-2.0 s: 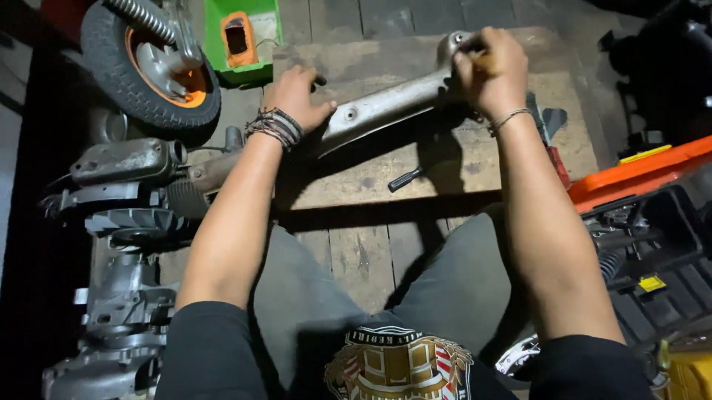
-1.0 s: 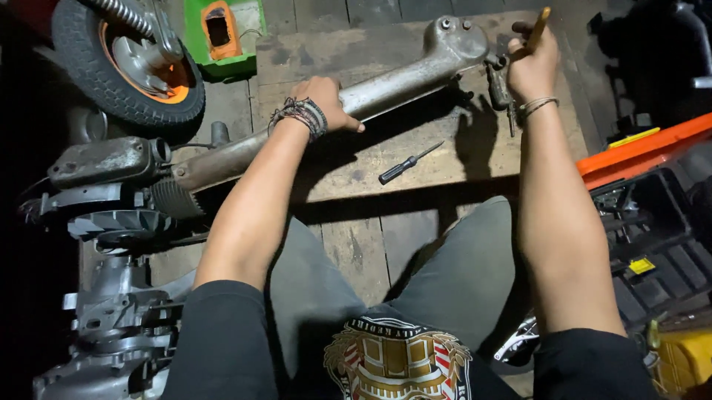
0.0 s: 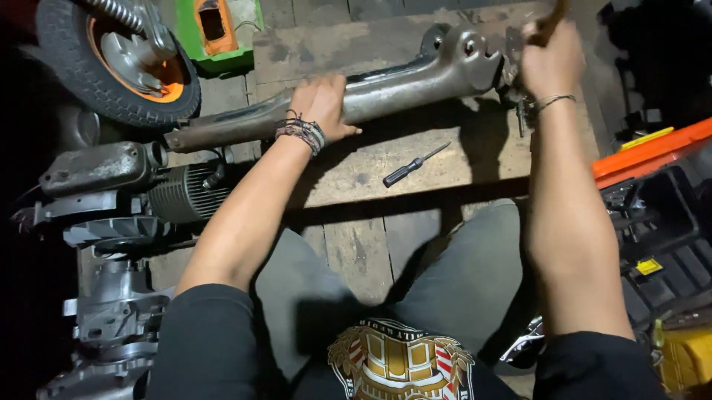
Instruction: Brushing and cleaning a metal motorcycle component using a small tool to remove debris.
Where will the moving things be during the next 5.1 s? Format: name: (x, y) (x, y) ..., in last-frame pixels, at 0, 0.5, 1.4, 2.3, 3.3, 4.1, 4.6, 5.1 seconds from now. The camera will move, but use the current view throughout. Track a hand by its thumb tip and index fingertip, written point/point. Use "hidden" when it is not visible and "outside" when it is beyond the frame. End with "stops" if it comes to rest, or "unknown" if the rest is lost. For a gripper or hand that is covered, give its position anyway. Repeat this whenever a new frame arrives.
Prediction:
metal motorcycle fork: (345, 100) (347, 113) (347, 124) (327, 137) (339, 130) (349, 135) stops
yellow-handled brush: (548, 24) (397, 82) (513, 47) (403, 97) (456, 95) (573, 91) (552, 98) (487, 111)
left hand: (360, 131)/(337, 87) (356, 149)/(350, 103) (355, 168)/(354, 141) (291, 165)/(283, 138) (369, 151)/(363, 124) (453, 127)/(454, 114) (446, 117)/(454, 109) (429, 102)/(435, 89)
right hand: (532, 29)/(528, 34) (388, 84)/(400, 79) (467, 48)/(483, 62) (370, 104)/(378, 98) (447, 116)/(453, 109) (524, 90)/(535, 89) (509, 103)/(517, 100) (480, 120)/(479, 102)

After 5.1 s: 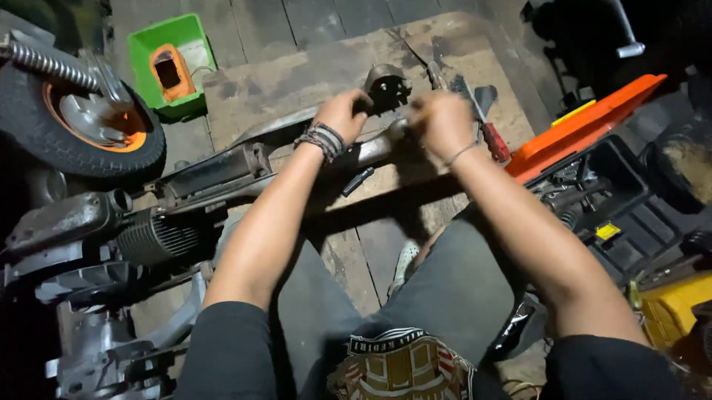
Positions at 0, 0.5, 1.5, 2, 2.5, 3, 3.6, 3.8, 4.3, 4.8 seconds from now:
yellow-handled brush: (421, 113) (404, 135) (360, 120) (464, 48) (468, 57) (449, 53) (393, 72) (371, 81) (301, 105) (248, 109)
left hand: (364, 113)/(369, 101) (358, 110)/(351, 89) (296, 127)/(301, 117) (348, 108)/(350, 87) (373, 97)/(368, 74) (345, 98)/(350, 85) (311, 91)/(314, 75) (280, 95)/(284, 79) (197, 140)/(204, 125) (214, 160)/(215, 148)
right hand: (416, 122)/(412, 106) (383, 133)/(389, 132) (332, 129)/(345, 135) (439, 49)/(464, 45) (438, 45)/(451, 50) (429, 67)/(435, 69) (361, 82)/(379, 88) (362, 75)/(369, 68) (307, 118)/(309, 100) (219, 123)/(237, 120)

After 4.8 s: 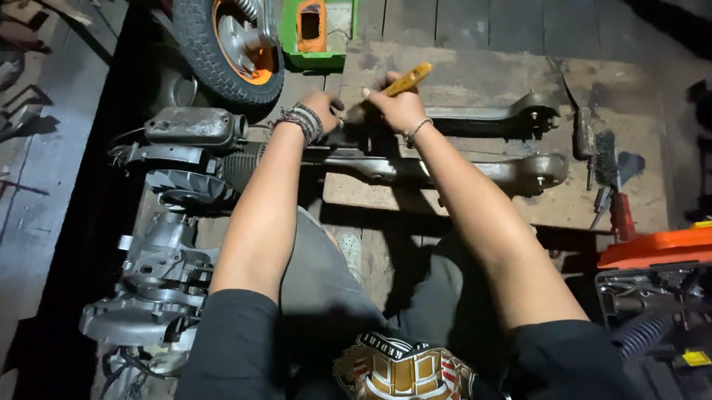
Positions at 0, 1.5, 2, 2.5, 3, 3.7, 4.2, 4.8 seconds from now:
yellow-handled brush: (396, 87) (417, 128) (422, 113) (431, 111) (422, 115) (429, 118) (423, 123) (403, 83)
left hand: (338, 121)/(342, 111) (359, 133)/(354, 114) (344, 142)/(342, 126) (350, 141)/(348, 121) (344, 135)/(342, 112) (342, 135)/(341, 118) (338, 135)/(336, 115) (338, 128)/(338, 110)
right hand: (365, 90)/(381, 94) (387, 123)/(394, 122) (393, 115)/(401, 114) (404, 117)/(410, 117) (392, 126)/(400, 126) (393, 132)/(397, 123) (405, 136)/(411, 131) (379, 101)/(393, 94)

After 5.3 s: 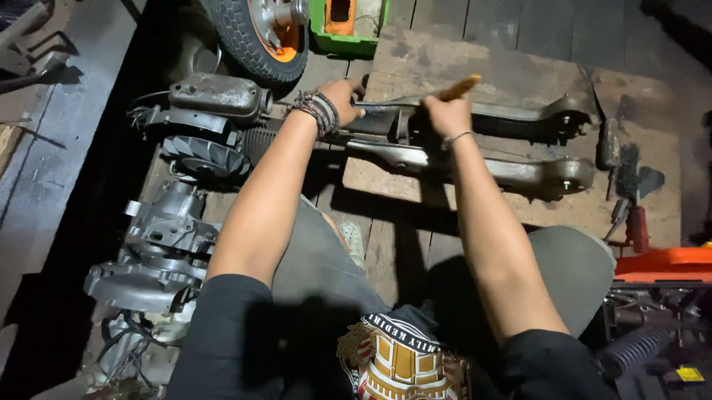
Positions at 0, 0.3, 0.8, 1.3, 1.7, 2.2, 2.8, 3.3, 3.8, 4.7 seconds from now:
metal motorcycle fork: (425, 133) (423, 131) (423, 131) (423, 131) (423, 131) (423, 131) (432, 133) (435, 132) (441, 137) (444, 142)
yellow-handled brush: (454, 92) (424, 96) (364, 90) (329, 89) (309, 96) (332, 95) (377, 106) (378, 121) (548, 85) (579, 128)
left hand: (363, 112)/(362, 91) (354, 97)/(353, 78) (321, 81)/(326, 67) (293, 69)/(296, 56) (286, 63)/(294, 50) (293, 65)/(298, 57) (339, 108)/(345, 99) (349, 102)/(351, 93) (396, 109)/(398, 93) (419, 140)/(432, 122)
right hand: (427, 98)/(434, 99) (402, 92)/(402, 91) (368, 111)/(377, 104) (320, 97)/(328, 98) (308, 114)/(324, 113) (317, 111)/(331, 112) (382, 125)/(386, 113) (382, 133)/(385, 128) (505, 81)/(512, 81) (535, 133)/(548, 136)

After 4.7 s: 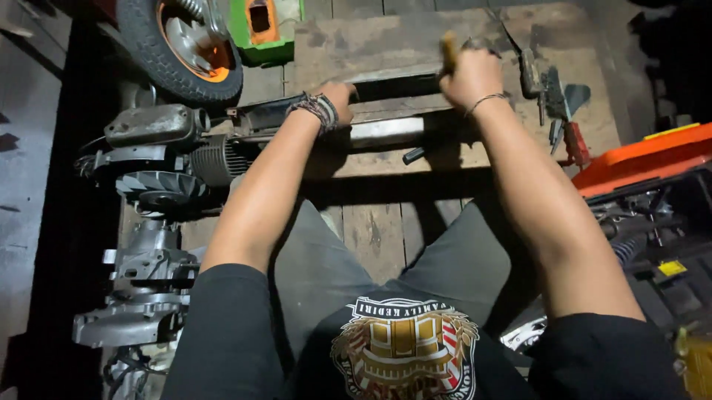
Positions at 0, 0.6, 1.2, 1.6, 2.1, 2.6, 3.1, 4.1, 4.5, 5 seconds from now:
yellow-handled brush: (448, 53) (541, 30) (583, 61) (550, 61) (519, 65) stops
worn wooden-handled scraping pick: (528, 70) (528, 70) (528, 70) (528, 70) (528, 70) (528, 70) (526, 72) (560, 57) (527, 106) (504, 132)
dark flat-bladed scraper: (575, 98) (575, 98) (575, 98) (575, 98) (567, 102) (568, 102) hidden hidden (575, 78) (575, 78)
left hand: (344, 113)/(354, 94) (382, 152)/(381, 120) (403, 141)/(397, 101) (492, 94)/(485, 81) (495, 70)/(489, 69) (524, 72)/(514, 61) (481, 37)/(482, 37) (360, 45)/(362, 42) (456, 51)/(455, 45) (495, 77)/(493, 59)
right hand: (447, 77)/(461, 77) (504, 31)/(519, 50) (547, 77)/(558, 75) (510, 92)/(528, 80) (576, 83)/(579, 92) (568, 118)/(571, 128) (530, 87)/(535, 78) (558, 58)/(574, 60) (529, 102)/(550, 105) (545, 107)/(560, 110)

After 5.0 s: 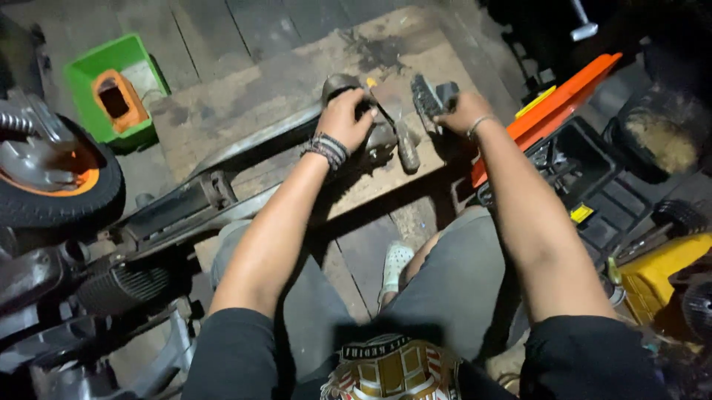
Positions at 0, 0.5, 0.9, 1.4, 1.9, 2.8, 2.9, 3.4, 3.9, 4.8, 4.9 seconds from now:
dark flat-bladed scraper: (447, 96) (452, 97) (454, 98) (443, 56) (264, 38) (285, 87) (292, 93) (307, 108) (295, 110) (339, 66) (334, 71)
left hand: (376, 112)/(367, 93) (381, 113)/(383, 102) (361, 106)/(360, 96) (327, 103)/(323, 98) (248, 97)/(253, 89) (200, 124)/(188, 116) (226, 138)/(214, 129) (255, 154)/(242, 139) (265, 159)/(253, 143) (346, 121)/(334, 94) (345, 120)/(333, 93)
right hand: (434, 119)/(449, 116) (451, 113)/(464, 114) (451, 116)/(464, 114) (444, 79)/(455, 82) (290, 70)/(307, 66) (326, 90)/(321, 78) (331, 98)/(322, 79) (335, 103)/(341, 101) (327, 116)/(326, 104) (371, 86)/(369, 74) (364, 95)/(365, 82)

